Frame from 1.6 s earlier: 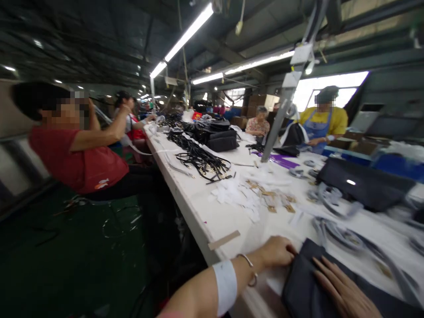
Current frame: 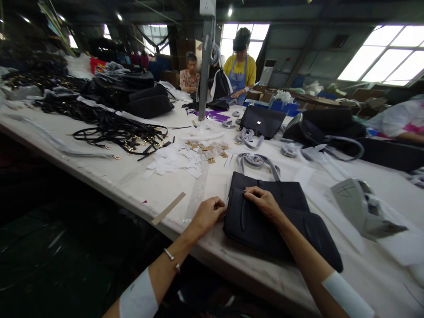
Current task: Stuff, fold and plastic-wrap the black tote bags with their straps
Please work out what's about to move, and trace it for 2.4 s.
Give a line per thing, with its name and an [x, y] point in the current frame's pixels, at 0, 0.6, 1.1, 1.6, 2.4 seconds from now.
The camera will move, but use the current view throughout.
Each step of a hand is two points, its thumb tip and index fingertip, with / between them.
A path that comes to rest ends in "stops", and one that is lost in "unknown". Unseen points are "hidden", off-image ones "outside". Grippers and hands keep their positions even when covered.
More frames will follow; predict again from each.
black tote bag with wrapped handles: [275, 217] [275, 219] [267, 213] [266, 209] [264, 224]
left hand: [225, 209]/[224, 210] [233, 205]/[225, 209] [233, 193]/[226, 205] [242, 182]/[233, 188] [232, 192]/[225, 184]
right hand: [245, 194]/[245, 196] [241, 195]/[242, 196] [300, 206]/[306, 197] [307, 210]/[309, 205] [307, 210]/[310, 206]

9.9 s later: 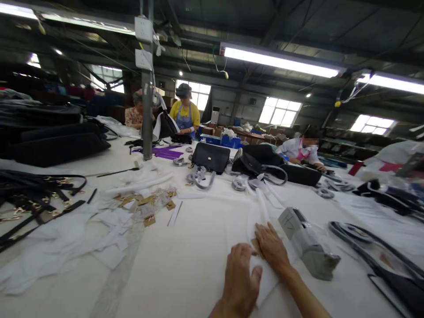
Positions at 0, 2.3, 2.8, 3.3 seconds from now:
black tote bag with gold clasp: [211, 157] [164, 208] [185, 249] [189, 248]
white foam sheet: [264, 278] [251, 236] stops
left hand: [255, 267]/[257, 252] outside [312, 237]/[306, 217] [152, 232]/[152, 220]

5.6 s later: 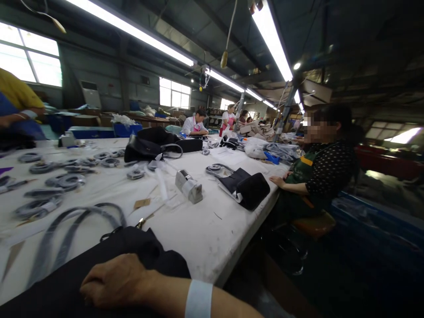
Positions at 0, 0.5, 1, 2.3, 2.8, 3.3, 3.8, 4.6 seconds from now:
black tote bag with gold clasp: [99, 278] outside outside outside outside stops
brown hang tag: hidden hidden hidden outside [8, 298] [32, 292] [15, 314] [72, 306]
right hand: [76, 297]/[76, 294] [46, 312]/[44, 317] outside outside outside/[38, 281] [40, 291]/[52, 277] [29, 304]/[39, 292] [63, 264]/[68, 268]

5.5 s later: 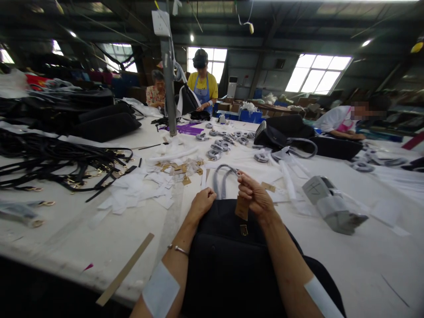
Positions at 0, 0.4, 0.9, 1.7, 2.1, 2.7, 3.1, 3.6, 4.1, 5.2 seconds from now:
black tote bag with gold clasp: [245, 263] [243, 261] [236, 242] [237, 242] [238, 241] [238, 242] [238, 242] [238, 244] [239, 244] [245, 260]
brown hang tag: [242, 208] [245, 218] [239, 212] [219, 210] [218, 197] [221, 198] [221, 197] [218, 197] [200, 189] hidden
left hand: [215, 195]/[216, 198] [217, 194]/[218, 190] [222, 194]/[225, 192] [209, 184]/[210, 191] [210, 182]/[210, 184] [221, 193]/[225, 193] [218, 196]/[227, 197] [216, 189]/[216, 193] [197, 178]/[197, 181] [231, 220]/[230, 220]
right hand: [241, 178]/[239, 174] [230, 188]/[231, 188] [222, 194]/[223, 197] [224, 198]/[223, 191] [218, 199]/[216, 192] [218, 194]/[218, 200] [217, 200]/[215, 189] [217, 195]/[217, 194] [220, 198]/[217, 196] unknown

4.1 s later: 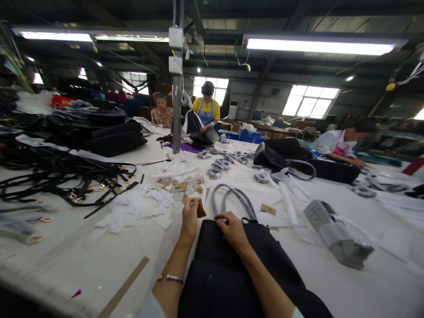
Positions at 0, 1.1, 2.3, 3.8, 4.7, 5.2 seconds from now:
black tote bag with gold clasp: [238, 274] [244, 294] [238, 279] [236, 278] [235, 261] [242, 255]
brown hang tag: [200, 208] hidden [199, 232] hidden hidden hidden
left hand: [198, 197]/[198, 200] [231, 245]/[230, 245] [207, 204]/[213, 199] [227, 219]/[225, 213] [233, 205]/[232, 207] [231, 205]/[234, 207]

